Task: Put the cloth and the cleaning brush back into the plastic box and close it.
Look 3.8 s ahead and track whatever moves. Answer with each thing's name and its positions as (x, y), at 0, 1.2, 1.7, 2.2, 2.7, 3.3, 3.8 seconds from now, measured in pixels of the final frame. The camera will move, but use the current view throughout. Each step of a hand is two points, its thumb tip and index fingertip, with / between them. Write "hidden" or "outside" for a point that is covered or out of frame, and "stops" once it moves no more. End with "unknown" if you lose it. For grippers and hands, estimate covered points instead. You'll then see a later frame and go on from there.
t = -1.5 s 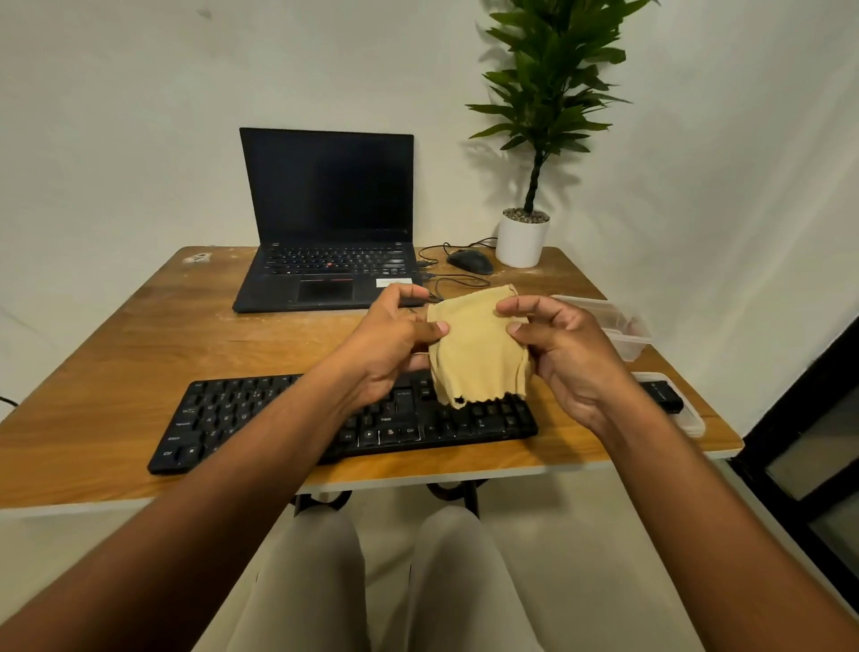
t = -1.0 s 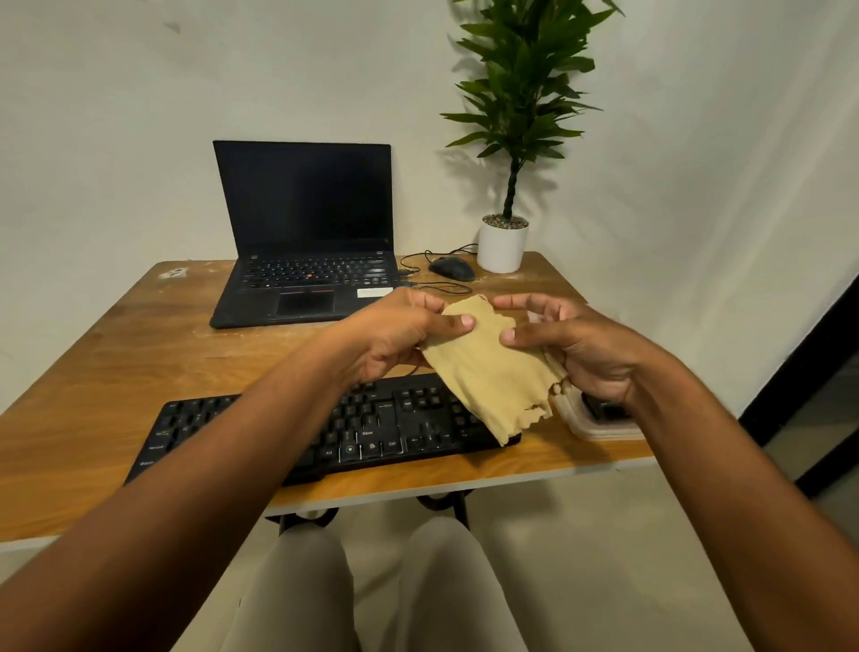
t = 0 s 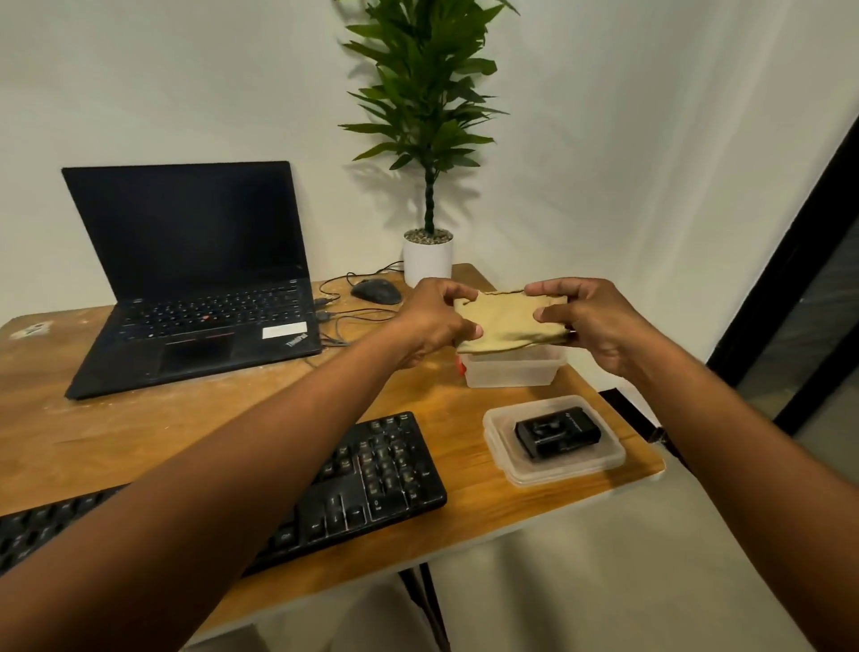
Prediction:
yellow cloth: (510, 321) (508, 348) (515, 349) (546, 366) stops
black cleaning brush: (557, 432) (557, 432) (557, 432) (557, 432) (562, 431) (551, 383) (517, 331)
left hand: (482, 338)/(478, 299) (488, 356)/(482, 330) (496, 352)/(486, 324) (516, 382)/(514, 344) (559, 446)/(535, 402) (539, 402)/(527, 376) (501, 347)/(496, 326)
right hand: (536, 319)/(525, 294) (519, 352)/(517, 345) (529, 347)/(521, 328) (567, 383)/(555, 346) (577, 444)/(551, 388) (565, 404)/(544, 363) (529, 351)/(514, 323)

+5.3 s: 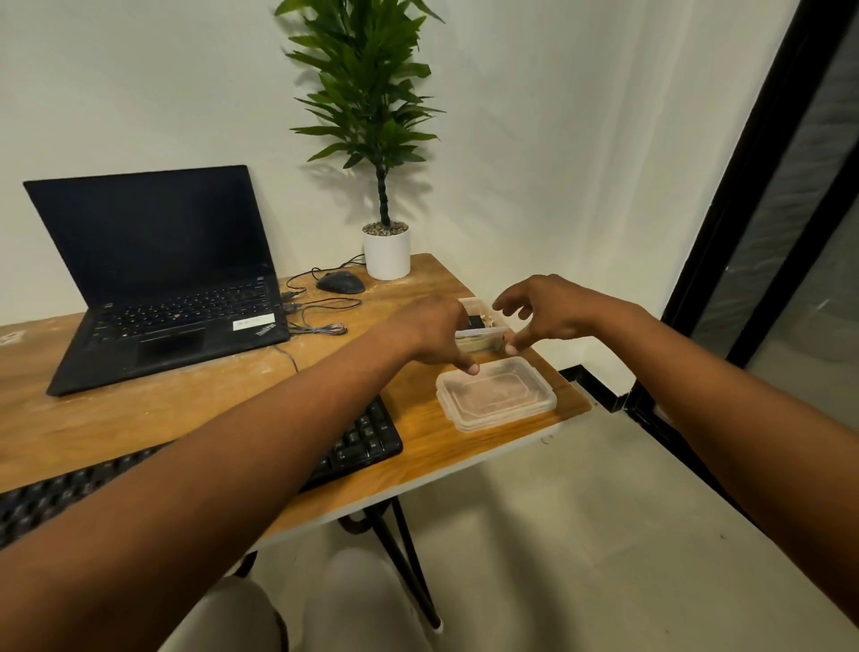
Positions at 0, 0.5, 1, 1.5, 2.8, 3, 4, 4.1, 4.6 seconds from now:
clear plastic lid: (495, 393) (496, 393) (498, 373) (480, 315) (462, 310) stops
left hand: (479, 368)/(463, 324) (486, 424)/(467, 373) (479, 412)/(470, 358) (463, 346)/(457, 297) (442, 333)/(436, 287) (440, 331)/(434, 284) (425, 312)/(413, 306) (419, 315)/(415, 319) (424, 315)/(406, 307)
right hand: (506, 352)/(495, 307) (515, 412)/(494, 349) (513, 400)/(492, 340) (494, 338)/(485, 290) (476, 328)/(471, 287) (475, 327)/(469, 286) (475, 306)/(481, 286) (480, 315)/(482, 293) (480, 316)/(486, 304)

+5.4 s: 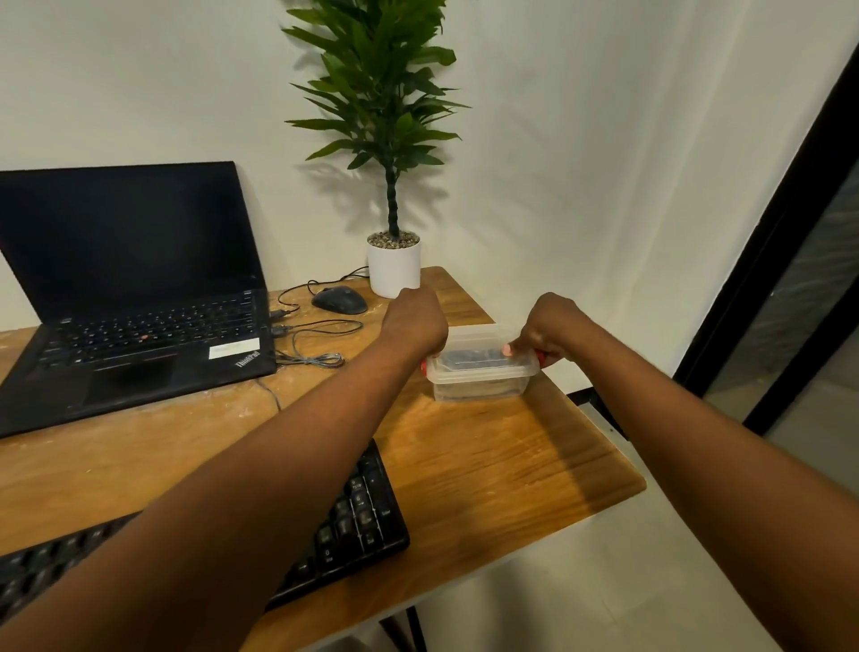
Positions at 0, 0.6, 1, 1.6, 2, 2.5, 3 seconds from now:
clear plastic lid: (478, 351) (455, 331) (435, 317) (426, 323) stops
clear plastic box with red clips: (479, 375) (458, 354) (438, 337) (428, 340) stops
black external keyboard: (315, 538) (315, 538) (315, 538) (315, 538) (315, 538) (182, 554) (181, 519)
left hand: (430, 336)/(425, 312) (419, 335)/(396, 337) (400, 321)/(380, 322) (272, 407)/(256, 372) (10, 651)/(34, 470) outside outside
right hand: (498, 355)/(525, 345) (480, 331)/(500, 321) (459, 320)/(479, 317) (355, 369)/(370, 308) (222, 567)/(228, 414) (262, 625)/(233, 462) (247, 574)/(212, 431)

